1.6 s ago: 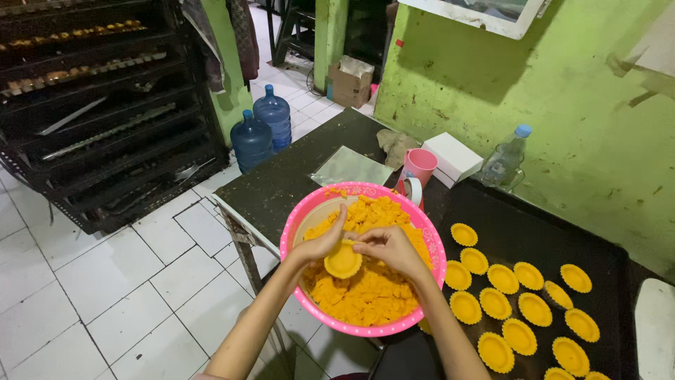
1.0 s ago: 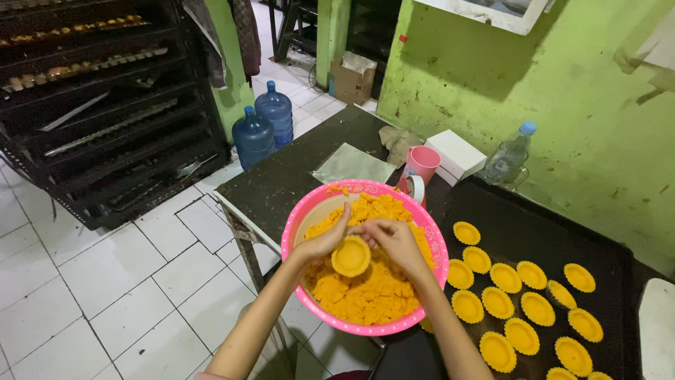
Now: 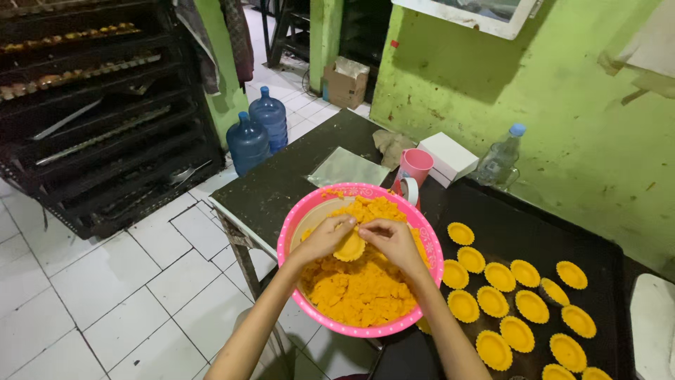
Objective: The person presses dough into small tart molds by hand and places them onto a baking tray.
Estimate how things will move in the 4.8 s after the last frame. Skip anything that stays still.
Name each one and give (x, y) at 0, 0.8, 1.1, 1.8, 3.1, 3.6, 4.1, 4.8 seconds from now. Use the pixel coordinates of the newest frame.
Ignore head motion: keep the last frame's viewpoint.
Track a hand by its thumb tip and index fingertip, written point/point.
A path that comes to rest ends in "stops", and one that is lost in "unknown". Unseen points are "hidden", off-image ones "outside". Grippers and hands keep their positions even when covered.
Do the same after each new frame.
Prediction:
left hand: (355, 220)/(361, 230) (345, 210)/(356, 220) (347, 214)/(360, 221) (354, 209)/(366, 212) (350, 218)/(351, 228) (359, 201)/(365, 218) (349, 201)/(358, 224) (357, 204)/(360, 225)
right hand: (358, 232)/(358, 225) (351, 244)/(357, 220) (358, 230)/(358, 226) (373, 221)/(370, 214) (351, 232)/(351, 234) (342, 241)/(346, 236) (346, 245)/(348, 219) (352, 233)/(350, 238)

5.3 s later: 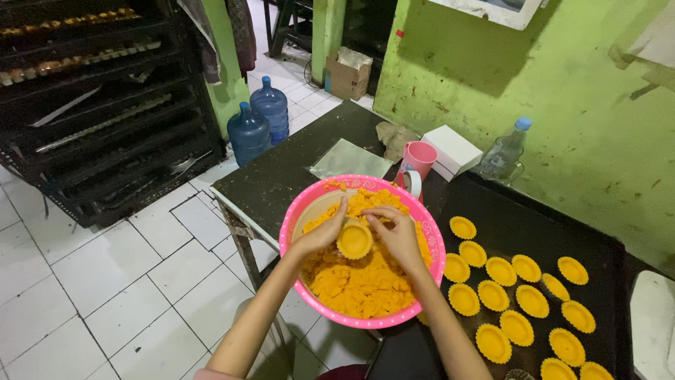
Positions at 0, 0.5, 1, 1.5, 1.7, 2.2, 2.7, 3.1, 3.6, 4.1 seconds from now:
fluted tart mold lined with yellow dough: (354, 241) (356, 231) (458, 359) (429, 379) stops
fluted metal tart mold: (519, 376) (519, 376) (519, 376) outside outside (459, 330) (330, 216) (330, 220) stops
left hand: (355, 192)/(361, 216) (334, 191)/(356, 220) (346, 201)/(370, 223) (354, 210)/(365, 219) (360, 222)/(362, 222) (356, 212)/(365, 219) (323, 199)/(333, 204) (328, 207)/(331, 207) (324, 204)/(331, 208) (324, 203)/(332, 208)
right hand: (366, 215)/(362, 210) (341, 250)/(343, 214) (438, 368)/(447, 322) outside/(489, 349) outside/(526, 351) (450, 352)/(459, 300) (373, 206)/(366, 197) (358, 202)/(363, 205) (348, 200)/(358, 197) (341, 200)/(359, 199)

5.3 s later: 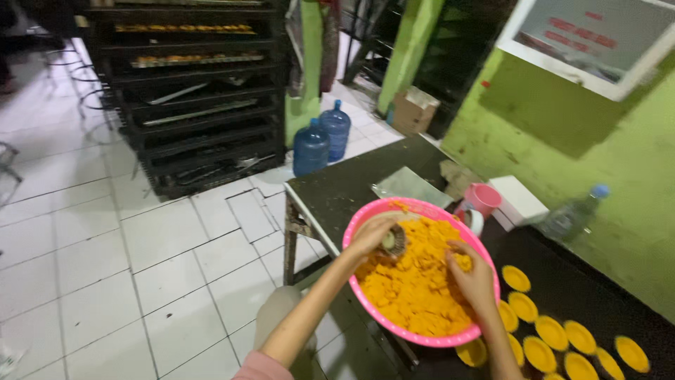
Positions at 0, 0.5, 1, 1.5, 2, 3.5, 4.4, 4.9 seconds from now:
fluted metal tart mold: (392, 241) (404, 236) (420, 216) (422, 209) (423, 211) (429, 214) (427, 215) (428, 220)
lump of yellow dough: (462, 262) (464, 241) (422, 213) (422, 206) (422, 209) (429, 213) (427, 215) (428, 220)
left hand: (394, 219)/(402, 216) (412, 210)/(414, 216) (418, 186)/(428, 201) (437, 199)/(433, 193) (437, 213)/(434, 198) (423, 207)/(424, 202) (433, 215)/(425, 202) (431, 222)/(428, 201)
right hand: (447, 253)/(447, 245) (469, 238)/(462, 221) (425, 208)/(424, 193) (445, 208)/(461, 183) (456, 206)/(459, 192) (426, 211)/(428, 206) (434, 215)/(438, 224) (433, 213)/(435, 215)

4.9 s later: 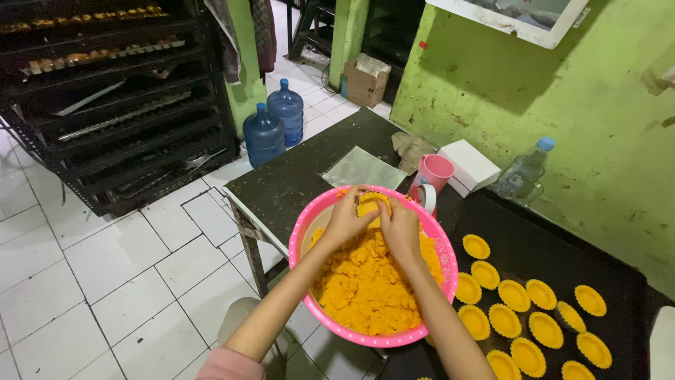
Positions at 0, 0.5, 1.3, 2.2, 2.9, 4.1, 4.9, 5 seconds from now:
fluted metal tart mold: (372, 210) (370, 215) (375, 216) (378, 212) (378, 214) (372, 221) (368, 239) (370, 232)
lump of yellow dough: (372, 210) (370, 215) (375, 216) (378, 212) (378, 214) (372, 221) (368, 239) (370, 232)
left hand: (376, 212)/(370, 189) (368, 207)/(370, 199) (370, 210)/(379, 195) (369, 212)/(379, 176) (368, 214)/(377, 177) (374, 222)/(381, 191) (372, 235)/(379, 226) (376, 227)/(387, 212)

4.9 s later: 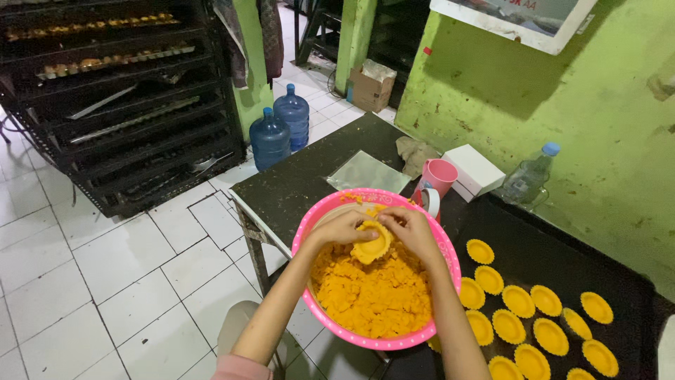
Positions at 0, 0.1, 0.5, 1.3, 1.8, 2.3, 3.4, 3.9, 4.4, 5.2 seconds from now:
fluted metal tart mold: (370, 242) (372, 235) (369, 219) (369, 225) (367, 231) (368, 220) (372, 223) stops
lump of yellow dough: (370, 242) (372, 235) (369, 219) (369, 225) (367, 231) (368, 220) (372, 223) stops
left hand: (374, 238)/(381, 229) (378, 230)/(389, 215) (377, 196)/(378, 201) (372, 202)/(373, 209) (373, 208)/(373, 223) (366, 197)/(370, 203) (375, 226)/(380, 205) (371, 214)/(374, 206) (369, 219)/(377, 209) (367, 220)/(377, 202)
right hand: (379, 218)/(377, 214) (389, 205)/(384, 205) (360, 224)/(367, 198) (368, 227)/(370, 210) (378, 213)/(377, 215) (364, 229)/(371, 208) (375, 216)/(381, 208) (378, 214)/(383, 211) (375, 220)/(382, 214) (378, 216)/(383, 212)

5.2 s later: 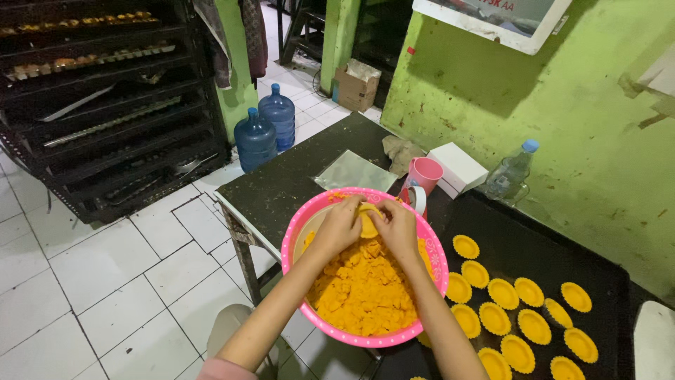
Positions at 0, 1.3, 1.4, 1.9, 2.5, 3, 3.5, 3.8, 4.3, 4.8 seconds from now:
fluted metal tart mold: (367, 221) (368, 222) (367, 222) (366, 226) (356, 218) (361, 225) (365, 235) (365, 224) (356, 216) (359, 218)
lump of yellow dough: (367, 221) (368, 222) (367, 222) (366, 226) (356, 218) (361, 225) (365, 235) (365, 224) (356, 216) (359, 218)
left hand: (359, 218)/(368, 201) (360, 218)/(368, 194) (359, 217)/(367, 192) (364, 221)/(371, 199) (357, 218)/(363, 203) (365, 225)/(370, 209) (367, 234)/(372, 225) (374, 227)/(376, 212) (353, 198)/(362, 204) (358, 201)/(367, 205)
right hand: (369, 214)/(374, 210) (369, 214)/(376, 209) (367, 214)/(372, 207) (364, 218)/(368, 213) (368, 213)/(367, 205) (372, 207)/(368, 205) (358, 218)/(361, 214) (387, 199)/(379, 207) (368, 212)/(365, 201) (371, 207)/(368, 209)

